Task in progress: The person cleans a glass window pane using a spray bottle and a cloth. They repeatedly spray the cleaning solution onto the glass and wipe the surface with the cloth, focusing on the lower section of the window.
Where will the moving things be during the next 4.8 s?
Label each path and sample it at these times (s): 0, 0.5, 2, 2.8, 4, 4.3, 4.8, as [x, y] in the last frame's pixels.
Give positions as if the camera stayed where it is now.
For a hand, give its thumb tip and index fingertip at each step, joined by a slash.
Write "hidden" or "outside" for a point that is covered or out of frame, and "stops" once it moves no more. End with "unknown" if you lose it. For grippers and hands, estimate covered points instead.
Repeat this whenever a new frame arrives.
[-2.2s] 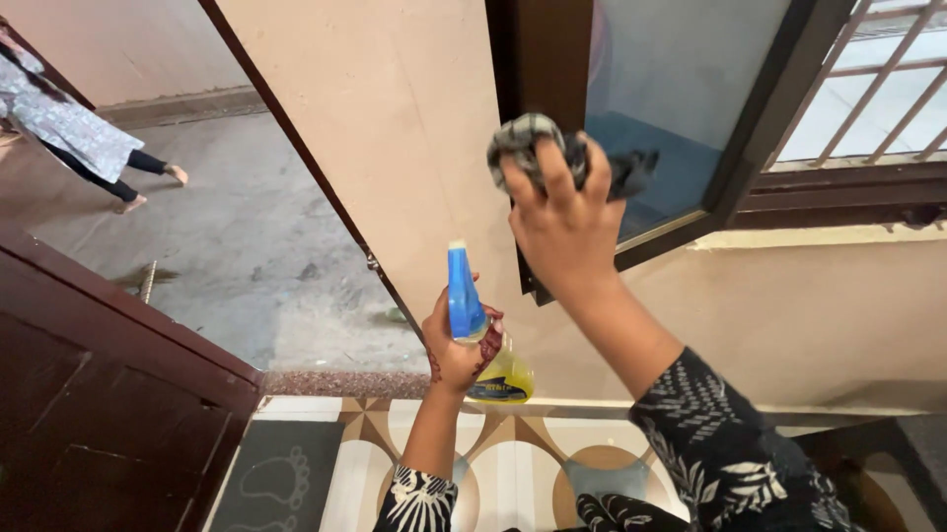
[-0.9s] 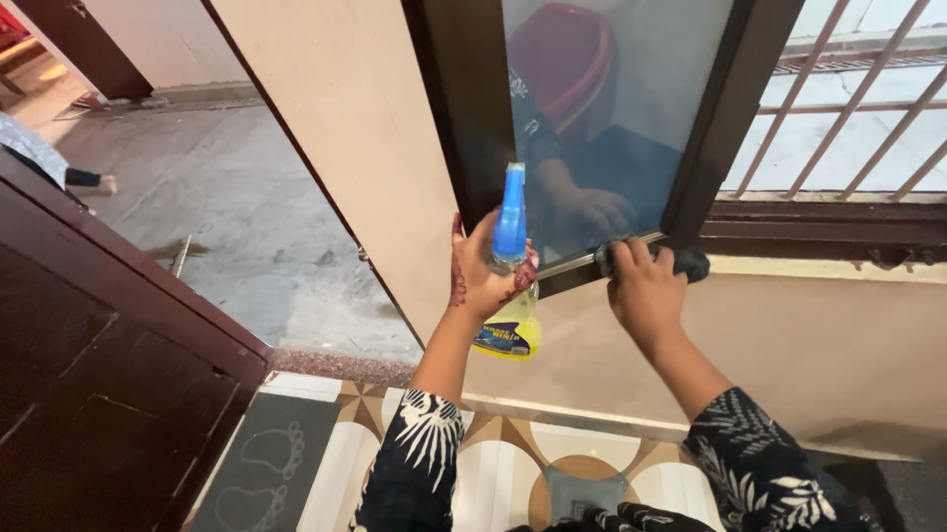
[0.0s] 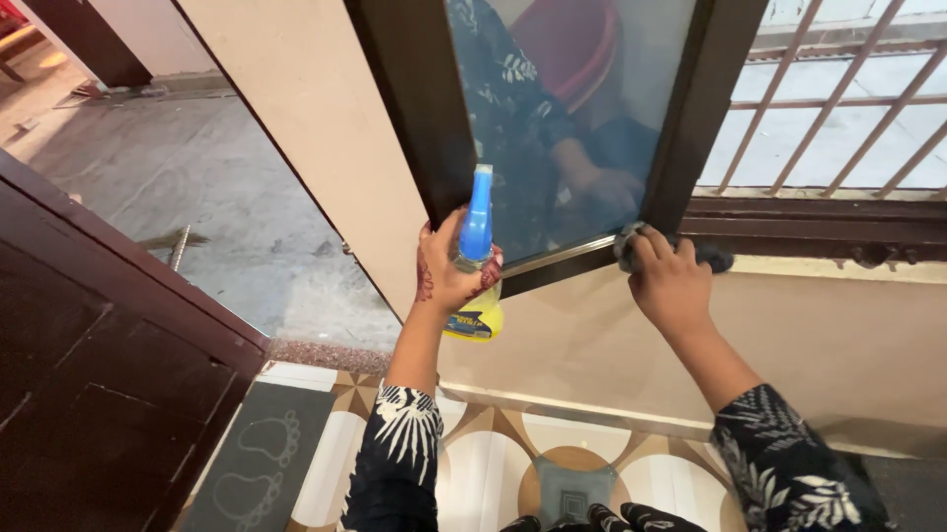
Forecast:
dark gray checked cloth: [669, 250] [545, 287] [603, 273] [603, 268] [670, 158] [657, 211] [550, 291]
left hand: [504, 259]/[483, 209] [507, 259]/[489, 212] [505, 264]/[492, 211] [496, 277]/[487, 213] [497, 297]/[488, 224] [499, 295]/[487, 218] [498, 287]/[489, 216]
right hand: [639, 276]/[636, 238] [518, 322]/[508, 294] [578, 294]/[576, 266] [571, 283]/[578, 263] [638, 188]/[683, 146] [618, 233]/[664, 199] [499, 308]/[521, 265]

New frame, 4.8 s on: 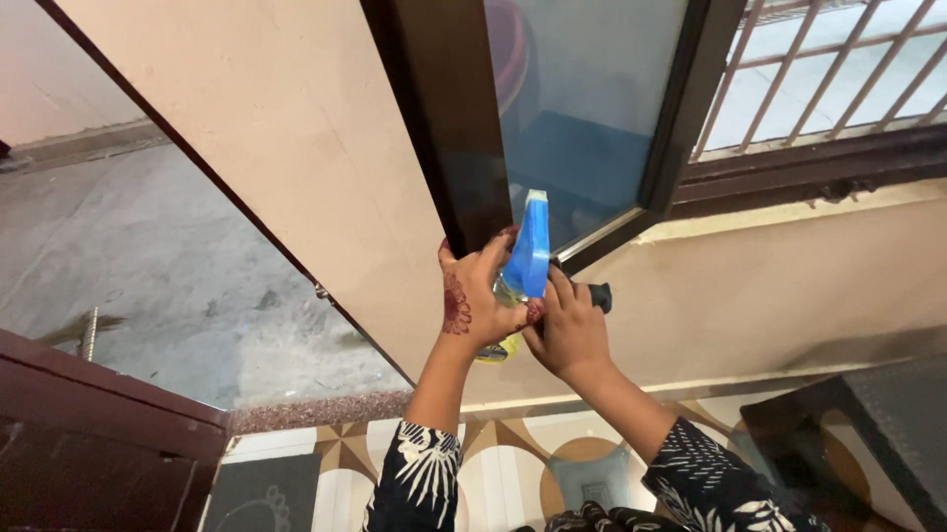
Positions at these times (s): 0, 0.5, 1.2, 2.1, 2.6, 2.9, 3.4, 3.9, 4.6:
yellow spray bottle with blue nozzle: [515, 284] [521, 281] [517, 279] [519, 287] [526, 288] [520, 290] [458, 337] [462, 327] [419, 367]
dark gray checked cloth: [580, 294] [670, 222] [591, 261] [668, 154] [630, 193] [617, 219] [512, 146] [531, 275] [518, 205]
left hand: [543, 302]/[518, 230] [547, 309]/[524, 237] [549, 304]/[518, 232] [542, 296]/[522, 233] [548, 299]/[524, 237] [544, 295]/[528, 240] [474, 320]/[436, 283] [476, 303]/[441, 265] [441, 343]/[414, 299]
right hand: [530, 322]/[545, 273] [633, 246]/[644, 212] [548, 299]/[551, 264] [650, 189]/[693, 128] [610, 221]/[626, 185] [608, 250]/[624, 204] [477, 199]/[482, 149] [517, 315]/[493, 304] [470, 247]/[458, 225]

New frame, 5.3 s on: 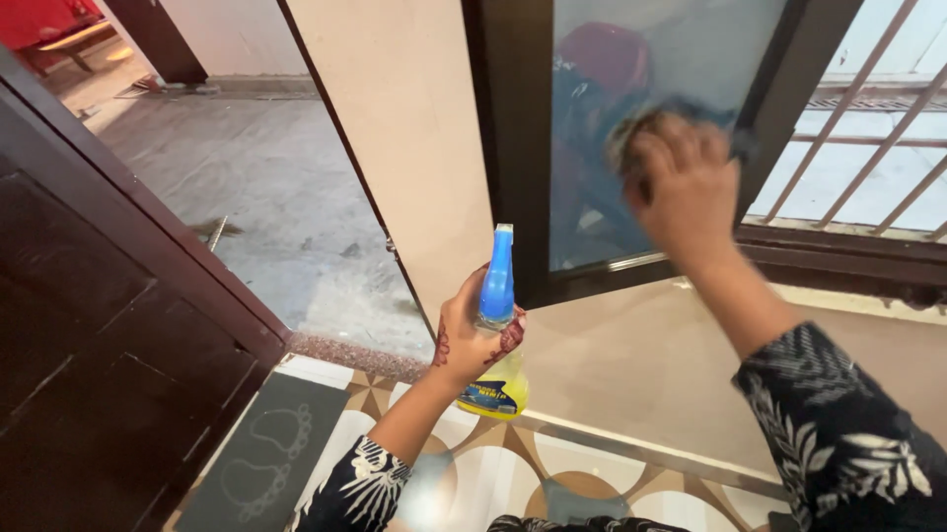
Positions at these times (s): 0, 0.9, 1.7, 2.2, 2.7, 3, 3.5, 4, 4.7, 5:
yellow spray bottle with blue nozzle: [496, 325] [541, 288] [547, 290] [548, 292] [544, 292] [546, 293] [546, 292] [540, 291] stops
dark gray checked cloth: [669, 140] [690, 276] [673, 274] [653, 291] [608, 309] [695, 281] [604, 303] [665, 283] [687, 290] [577, 342]
left hand: [520, 319]/[502, 268] [569, 295]/[558, 236] [570, 302]/[557, 245] [572, 298]/[560, 245] [571, 292]/[555, 239] [571, 295]/[558, 242] [575, 295]/[555, 247] [574, 290]/[555, 245] [557, 285]/[551, 248] [563, 296]/[553, 252]
right hand: [635, 184]/[638, 145] [653, 296]/[665, 258] [636, 292]/[656, 257] [624, 314]/[622, 276] [568, 339]/[566, 297] [668, 299]/[672, 262] [564, 324]/[560, 306] [630, 304]/[641, 262] [653, 306]/[670, 275] [547, 368]/[551, 350]

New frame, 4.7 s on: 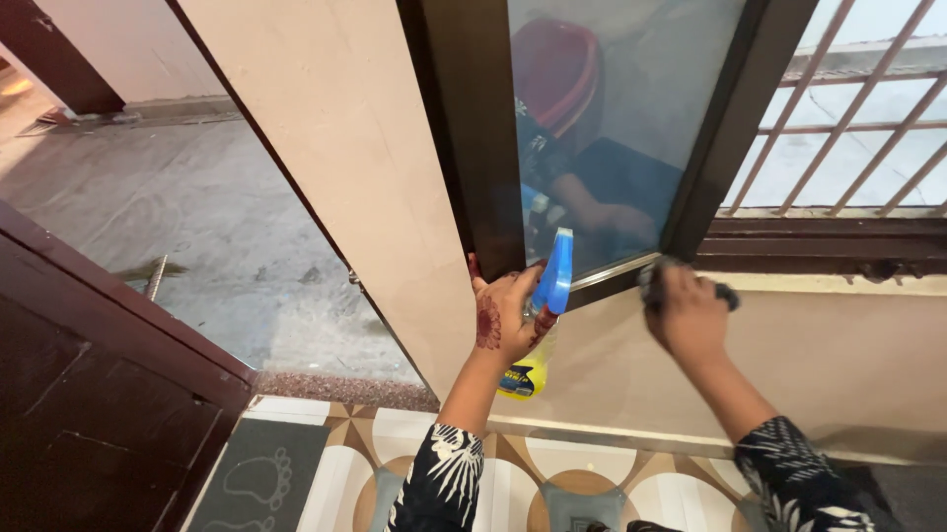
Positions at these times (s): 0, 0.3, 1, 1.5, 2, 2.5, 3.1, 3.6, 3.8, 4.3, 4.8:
dark gray checked cloth: [681, 285] [577, 349] [737, 133] [672, 274] [656, 290] [601, 305] [671, 275] [763, 80] [732, 158] [690, 250] [787, 31]
right hand: [649, 304]/[662, 272] [551, 379]/[553, 360] [686, 166]/[734, 117] [633, 298]/[658, 254] [635, 322]/[627, 275] [569, 346]/[566, 296] [659, 312]/[663, 260] [702, 108]/[755, 52] [679, 180]/[725, 140] [671, 268]/[719, 231] [728, 75]/[811, 11]

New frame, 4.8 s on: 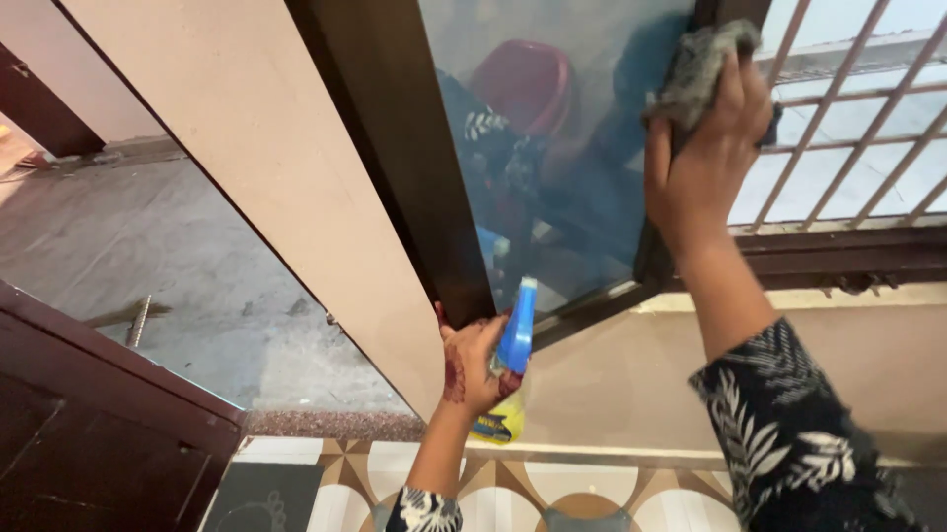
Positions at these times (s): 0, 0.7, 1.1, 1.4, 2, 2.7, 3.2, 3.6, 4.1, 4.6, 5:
yellow spray bottle with blue nozzle: [509, 362] [505, 366] [506, 374] [506, 369] [506, 372] [506, 362] [501, 367] [469, 378] [461, 370] [447, 380] [400, 377]
dark gray checked cloth: [710, 81] [650, 282] [641, 222] [646, 158] [607, 294] [563, 233] [568, 301] [525, 184] [542, 332] [511, 306] [451, 282]
left hand: [527, 366]/[512, 312] [524, 363]/[511, 315] [529, 364]/[514, 315] [526, 368]/[513, 314] [526, 360]/[511, 317] [523, 355]/[509, 314] [522, 354]/[510, 315] [458, 387]/[493, 323] [442, 377]/[491, 317] [425, 391]/[475, 334] [369, 399]/[422, 350]
right hand: [661, 122]/[729, 63] [611, 306]/[666, 273] [627, 250]/[676, 194] [609, 187]/[662, 140] [592, 324]/[620, 287] [541, 274]/[537, 238] [563, 333]/[552, 297] [506, 229]/[499, 177] [517, 365]/[505, 337] [510, 342]/[500, 304] [427, 322]/[410, 298]

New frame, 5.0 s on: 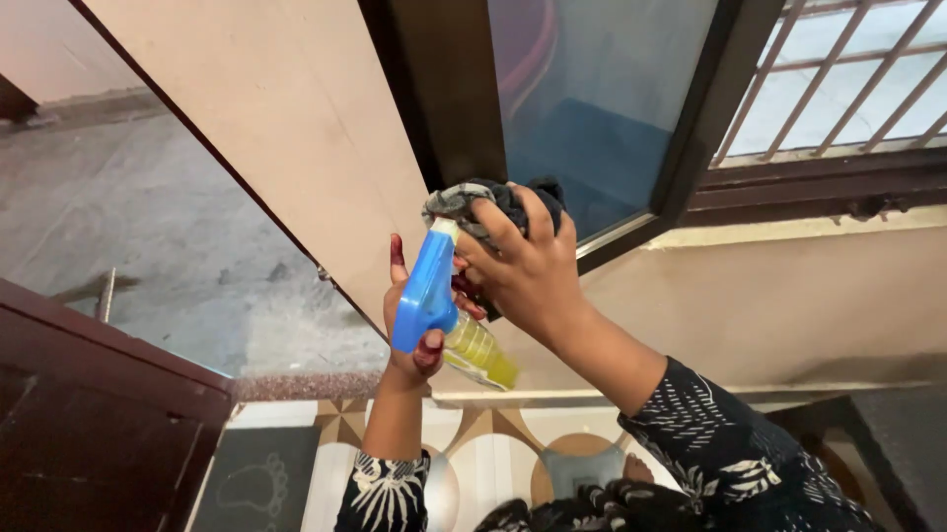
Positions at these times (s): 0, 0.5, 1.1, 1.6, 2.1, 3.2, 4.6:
yellow spray bottle with blue nozzle: [447, 313] [443, 317] [510, 275] [525, 277] [523, 282] stops
dark gray checked cloth: [491, 210] [514, 268] [575, 121] [575, 258] [633, 248] [608, 251] [572, 295]
left hand: [422, 335]/[462, 286] [437, 341]/[478, 294] [521, 285]/[516, 222] [551, 294]/[527, 220] [551, 286]/[532, 227] stops
right hand: [464, 256]/[450, 228] [494, 309]/[476, 287] [558, 180]/[559, 116] [543, 288]/[537, 263] [626, 284]/[635, 233] [603, 276]/[593, 251] [545, 326]/[537, 291]

